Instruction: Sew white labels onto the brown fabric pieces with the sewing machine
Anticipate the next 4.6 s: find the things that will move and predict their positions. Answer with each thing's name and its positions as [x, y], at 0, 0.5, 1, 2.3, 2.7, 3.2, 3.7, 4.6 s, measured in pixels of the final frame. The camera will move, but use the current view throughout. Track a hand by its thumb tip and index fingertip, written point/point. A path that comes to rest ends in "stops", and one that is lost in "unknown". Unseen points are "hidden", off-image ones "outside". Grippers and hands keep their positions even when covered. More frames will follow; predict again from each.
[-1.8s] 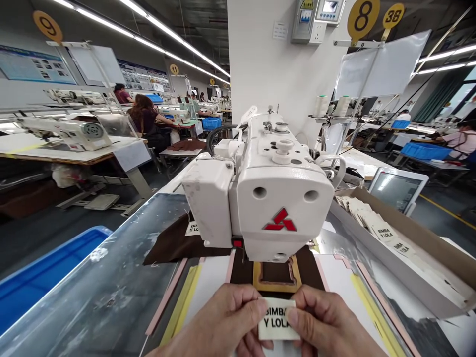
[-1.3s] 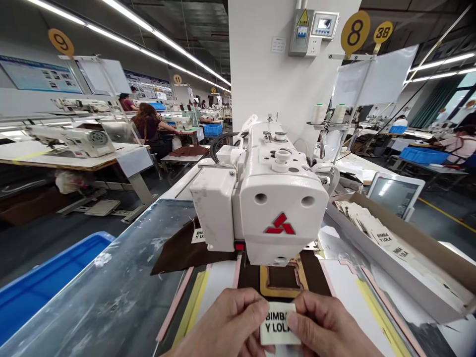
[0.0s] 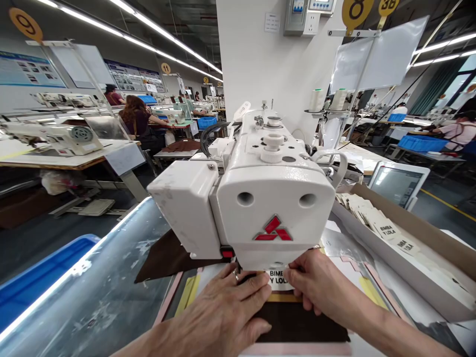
white BIMBA Y LOLA label: [280, 279] [276, 282] [274, 283] [271, 280] [271, 281] [271, 282] [270, 284] hidden
brown fabric piece: [290, 317] [285, 318] [285, 319] [274, 317] [268, 317] [267, 317] [265, 321] [262, 295]
left hand: [262, 328]/[278, 292] [260, 324]/[277, 293] [259, 328]/[276, 295] [256, 334]/[274, 287] [240, 335]/[261, 287] [236, 333]/[250, 290] [235, 336]/[251, 293] [239, 303]/[253, 272]
right hand: [289, 272]/[295, 286] [285, 277]/[273, 279] [285, 279]/[276, 282] [282, 335]/[268, 284] [284, 341]/[267, 283] [282, 339]/[267, 284] [280, 342]/[267, 286] [277, 304]/[273, 279]

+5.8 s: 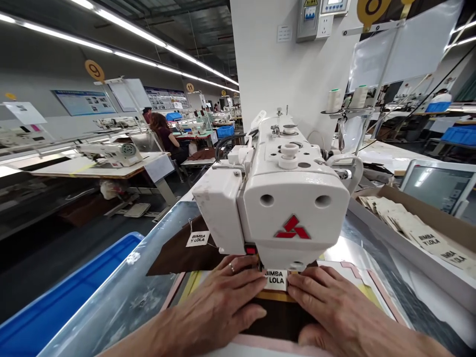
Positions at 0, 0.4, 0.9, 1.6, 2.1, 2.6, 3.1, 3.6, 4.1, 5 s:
brown fabric piece: [277, 316] [277, 314] [284, 313] [257, 311] [278, 315] [288, 310] [288, 312] [288, 312] [286, 312] [288, 288]
left hand: [255, 307]/[268, 285] [252, 311]/[270, 282] [279, 320]/[287, 287] [235, 280]/[250, 271] [259, 301]/[276, 281] [276, 314]/[290, 282] [271, 321]/[287, 288] [266, 318]/[287, 286] [264, 313]/[286, 286] [262, 289]/[275, 268]
right hand: [299, 330]/[285, 291] [294, 333]/[284, 289] [296, 328]/[286, 288] [292, 334]/[282, 291] [292, 329]/[281, 288] [301, 320]/[293, 292] [305, 321]/[296, 294] [308, 323]/[297, 294] [306, 323]/[294, 296] [311, 315]/[301, 288]

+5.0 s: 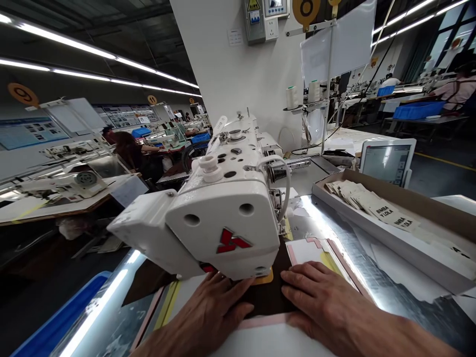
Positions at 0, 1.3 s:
brown fabric piece: [266, 297] [274, 319]
left hand: [242, 305]/[253, 278] [227, 327]/[240, 314]
right hand: [288, 319]/[279, 292] [319, 290]/[314, 296]

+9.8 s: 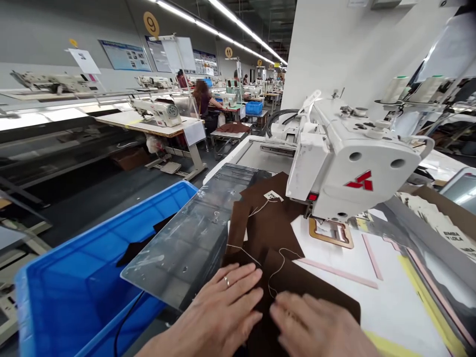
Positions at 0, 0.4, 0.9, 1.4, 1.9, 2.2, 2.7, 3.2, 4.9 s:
white BIMBA Y LOLA label: hidden [291, 313] [291, 323] [290, 323] [289, 331] [285, 321] [281, 316] [274, 317] hidden
brown fabric piece: [301, 302] [289, 314] [286, 325] [285, 329] [287, 325] [287, 323] [282, 322] [288, 314] hidden
left hand: [250, 315]/[264, 292] [247, 319]/[261, 279] [259, 339]/[260, 272] [259, 342]/[261, 274] [257, 348]/[260, 272] [258, 347]/[257, 266] [251, 319]/[254, 262] [266, 352]/[271, 323] [239, 251]/[236, 255]
right hand: [295, 314]/[282, 301] [299, 291]/[287, 281] [270, 282]/[276, 292] [285, 307]/[280, 310] [290, 312]/[285, 317] [289, 293]/[292, 303] [285, 294]/[285, 309] [263, 295]/[266, 309] [286, 288]/[273, 286]

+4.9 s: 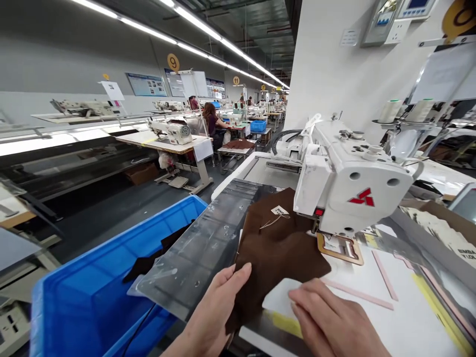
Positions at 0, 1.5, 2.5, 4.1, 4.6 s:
brown fabric piece: hidden [305, 313] [316, 295] hidden hidden
brown fabric piece with sewn label: [264, 260] [263, 256] [263, 256] [243, 270] [245, 266]
left hand: [252, 264]/[248, 269] outside/[309, 351] [292, 320]/[281, 324] [257, 293]/[257, 244] [249, 292]/[251, 244]
right hand: [300, 301]/[287, 299] [331, 286]/[330, 294] [322, 334]/[310, 316] unknown

